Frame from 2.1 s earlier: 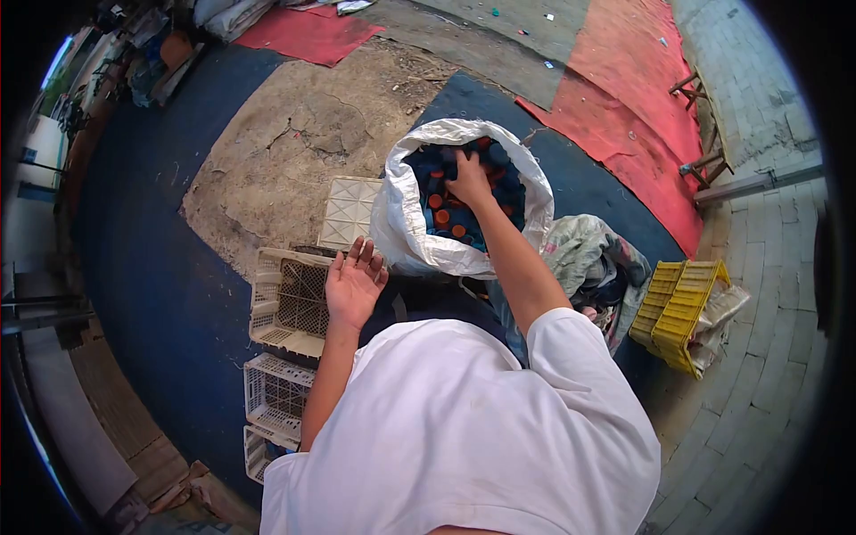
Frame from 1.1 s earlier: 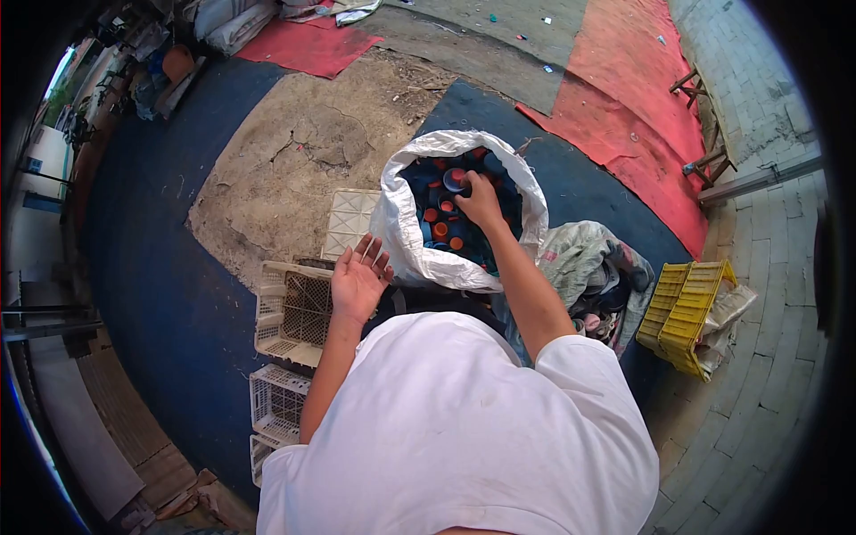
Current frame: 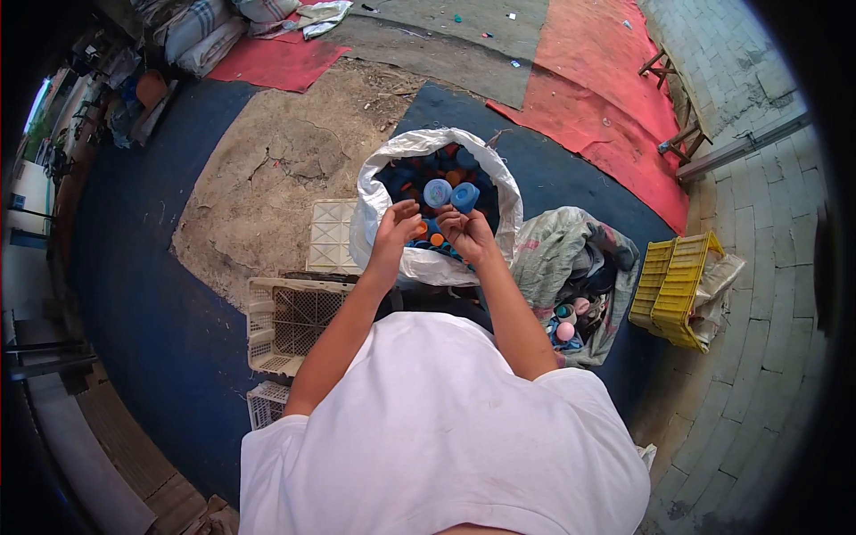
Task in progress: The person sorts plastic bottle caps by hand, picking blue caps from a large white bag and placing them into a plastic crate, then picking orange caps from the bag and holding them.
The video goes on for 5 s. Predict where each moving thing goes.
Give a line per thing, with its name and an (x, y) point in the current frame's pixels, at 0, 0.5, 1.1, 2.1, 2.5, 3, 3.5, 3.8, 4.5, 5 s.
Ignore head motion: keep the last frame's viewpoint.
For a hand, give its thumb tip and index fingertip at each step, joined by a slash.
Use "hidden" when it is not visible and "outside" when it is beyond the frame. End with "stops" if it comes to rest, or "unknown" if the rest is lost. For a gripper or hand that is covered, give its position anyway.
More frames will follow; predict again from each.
bunch of blue bottle caps: (451, 195) (435, 201) (435, 200) (387, 225) (375, 232) (374, 222) (374, 235) (377, 237) stops
left hand: (413, 214)/(412, 202) (420, 196)/(409, 184) (411, 200)/(421, 193) (359, 203)/(387, 185) (344, 215)/(376, 191) (347, 216)/(369, 193) (354, 217)/(368, 197) (355, 220)/(370, 199) stops
right hand: (457, 204)/(452, 206) (458, 208)/(447, 205) (452, 208)/(462, 190) (421, 213)/(423, 196) (426, 201)/(428, 190) (452, 185)/(437, 187) (386, 238)/(387, 225) (431, 215)/(432, 202) (435, 240)/(446, 217) (438, 209)/(445, 178)

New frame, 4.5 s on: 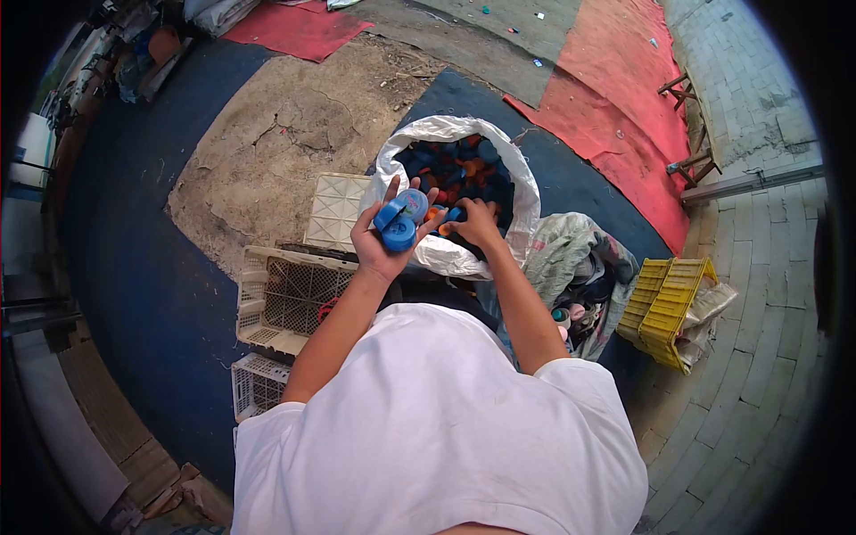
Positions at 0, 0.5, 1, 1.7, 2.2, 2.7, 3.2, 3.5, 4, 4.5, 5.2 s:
left hand: (377, 203)/(401, 177) (378, 202)/(398, 178) (377, 204)/(399, 185) (375, 208)/(394, 186) (376, 203)/(394, 182) (373, 203)/(393, 180) (378, 201)/(398, 182) (376, 202)/(396, 181) (381, 203)/(400, 183) (364, 204)/(383, 179) (365, 206)/(383, 182)
right hand: (447, 229)/(460, 207) (464, 200)/(474, 169) (412, 238)/(420, 186) (493, 190)/(506, 155) (486, 180)/(497, 172) (488, 191)/(485, 184) (506, 199)/(485, 192) (499, 199)/(475, 194) (504, 193)/(492, 190) (457, 220)/(451, 195) (458, 192)/(448, 200)

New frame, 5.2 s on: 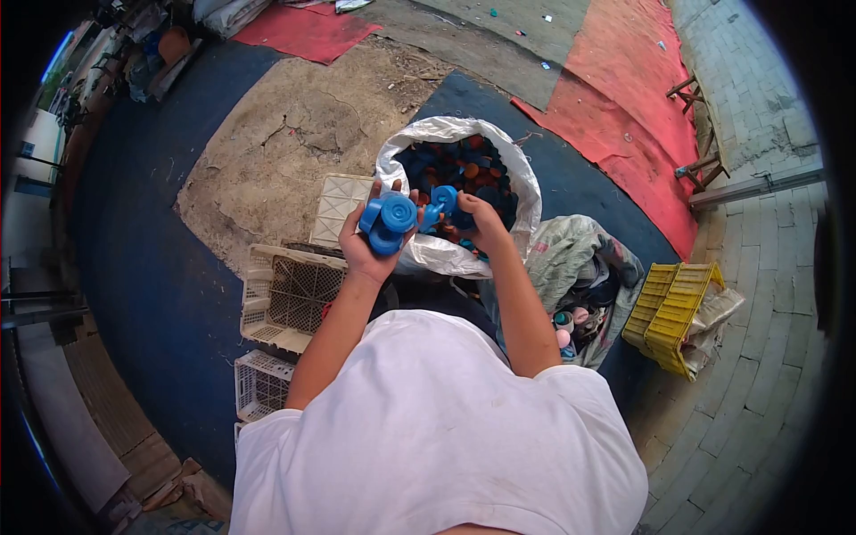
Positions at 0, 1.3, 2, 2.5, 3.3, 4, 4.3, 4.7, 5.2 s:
bunch of blue bottle caps: (388, 222) (398, 221) (405, 221) (404, 219) (406, 215) (430, 205) (415, 217) (389, 269) (368, 351)
left hand: (362, 204)/(380, 181) (371, 203)/(389, 182) (371, 202)/(391, 181) (362, 196)/(389, 182) (373, 188)/(408, 177) (378, 190)/(399, 167) (358, 218)/(373, 181) (329, 276)/(339, 244) (324, 401)/(319, 377)
right hand: (457, 191)/(448, 200) (482, 199)/(486, 192) (428, 197)/(421, 210) (416, 207)/(420, 204) (386, 216)/(394, 168) (466, 194)/(455, 163) (456, 195)/(430, 171) (407, 245)/(381, 217) (356, 368)/(337, 347)

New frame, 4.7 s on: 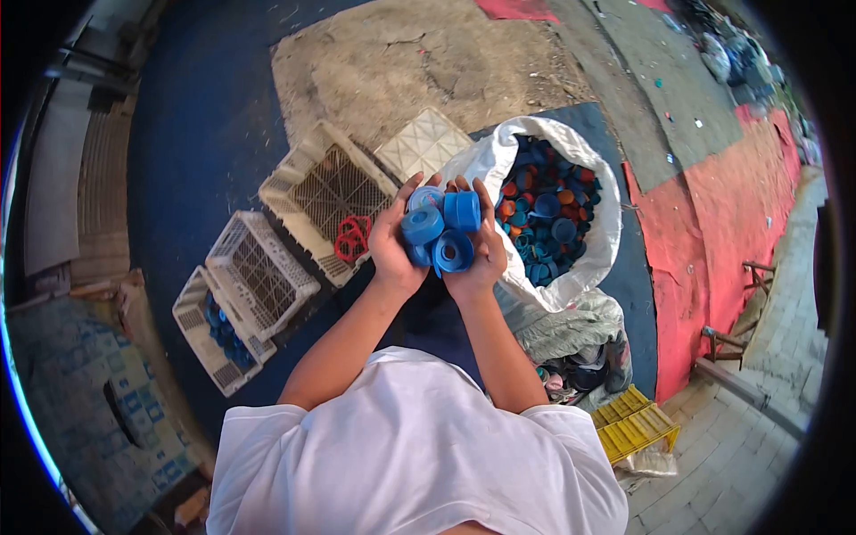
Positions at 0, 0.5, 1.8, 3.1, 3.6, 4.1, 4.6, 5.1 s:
bunch of blue bottle caps: (440, 229) (370, 283) (246, 357) (236, 350) (232, 342) stops
left hand: (394, 199)/(423, 176) (299, 307)/(309, 283) (196, 398)/(196, 383) (178, 372)/(189, 358) (183, 384)/(193, 366) (211, 392)/(217, 381) (258, 393)/(263, 388) (327, 332)/(336, 329)
right hand: (490, 225)/(479, 180) (353, 299)/(347, 266) (199, 368)/(200, 372) (183, 368)/(195, 352) (186, 366)/(195, 351) (234, 347)/(238, 346) (333, 383)/(332, 378) (410, 353)/(411, 343)

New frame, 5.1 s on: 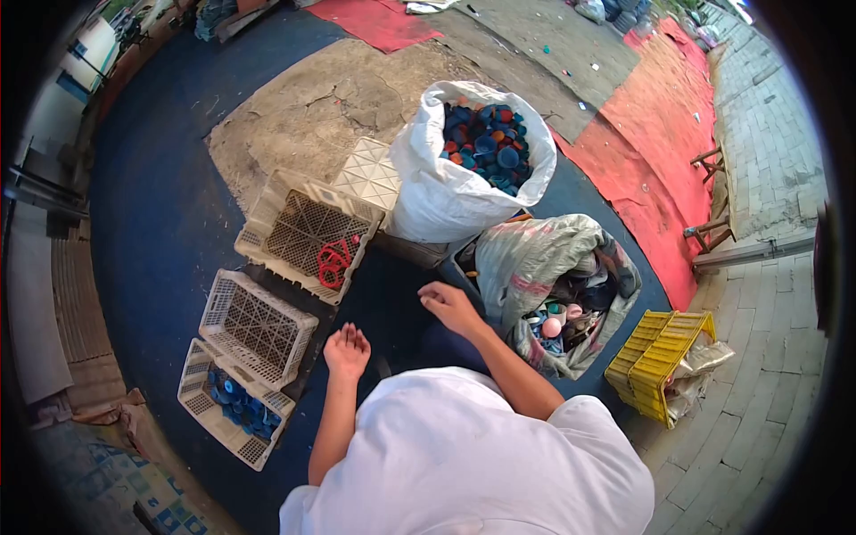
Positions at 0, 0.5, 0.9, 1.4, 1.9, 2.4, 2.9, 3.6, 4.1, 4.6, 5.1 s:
bunch of blue bottle caps: hidden (491, 136) (486, 141) (499, 132) (462, 127) (450, 117) (424, 129) (417, 133) (414, 139) (405, 150) (412, 139)
left hand: (338, 329)/(346, 323) (401, 208)/(412, 202) (412, 162)/(427, 158) (412, 118)/(432, 113) (453, 96)/(470, 104) (428, 97)/(462, 101) (405, 106)/(435, 103) (399, 110)/(430, 106) (396, 118)/(427, 112) (387, 131)/(417, 125) (397, 123)/(427, 119)
right hand: (424, 300)/(422, 293) (494, 160)/(496, 145) (487, 164)/(483, 147) (499, 145)/(502, 140) (470, 146)/(464, 124) (443, 135)/(439, 108) (504, 169)/(505, 162) (510, 201)/(505, 194) (507, 198)/(507, 191) (492, 178)/(508, 165) (482, 173)/(502, 168)

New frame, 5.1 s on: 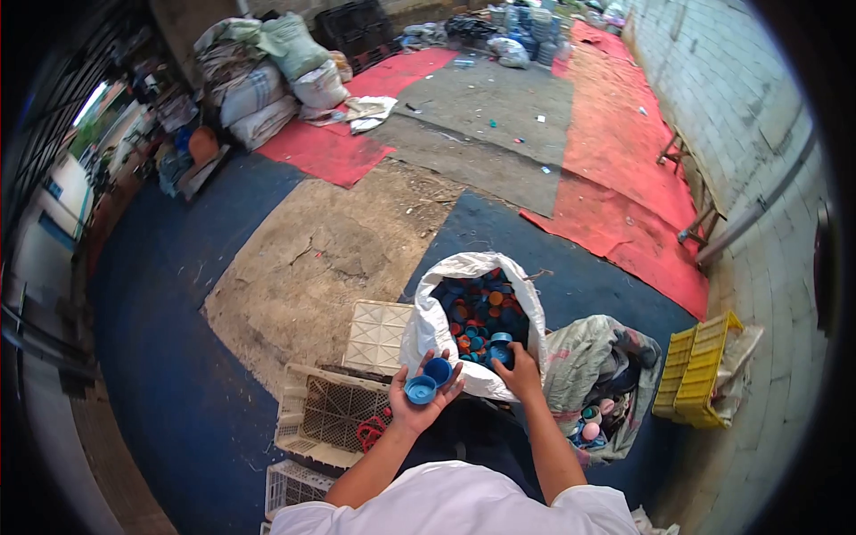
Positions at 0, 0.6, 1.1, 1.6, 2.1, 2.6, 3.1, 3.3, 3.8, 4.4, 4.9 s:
bunch of blue bottle caps: (427, 381) (447, 373) (455, 351) (457, 346) (455, 350) (457, 353) (463, 353) (474, 357) (477, 351) (437, 384) (389, 473)
left hand: (407, 366)/(433, 351) (427, 355)/(455, 343) (430, 333)/(465, 317) (434, 327)/(463, 311) (433, 331)/(460, 314) (435, 333)/(462, 317) (440, 335)/(463, 319) (448, 339)/(467, 319) (442, 339)/(459, 313) (402, 387)/(407, 353) (360, 490)/(350, 468)
right hand: (495, 361)/(511, 345) (504, 356)/(523, 335) (484, 349)/(508, 315) (489, 350)/(503, 325) (500, 342)/(504, 337) (528, 333)/(520, 339) (508, 336)/(485, 338) (513, 347)/(496, 338) (511, 343)/(501, 326) (475, 371)/(452, 349) (407, 452)/(381, 439)

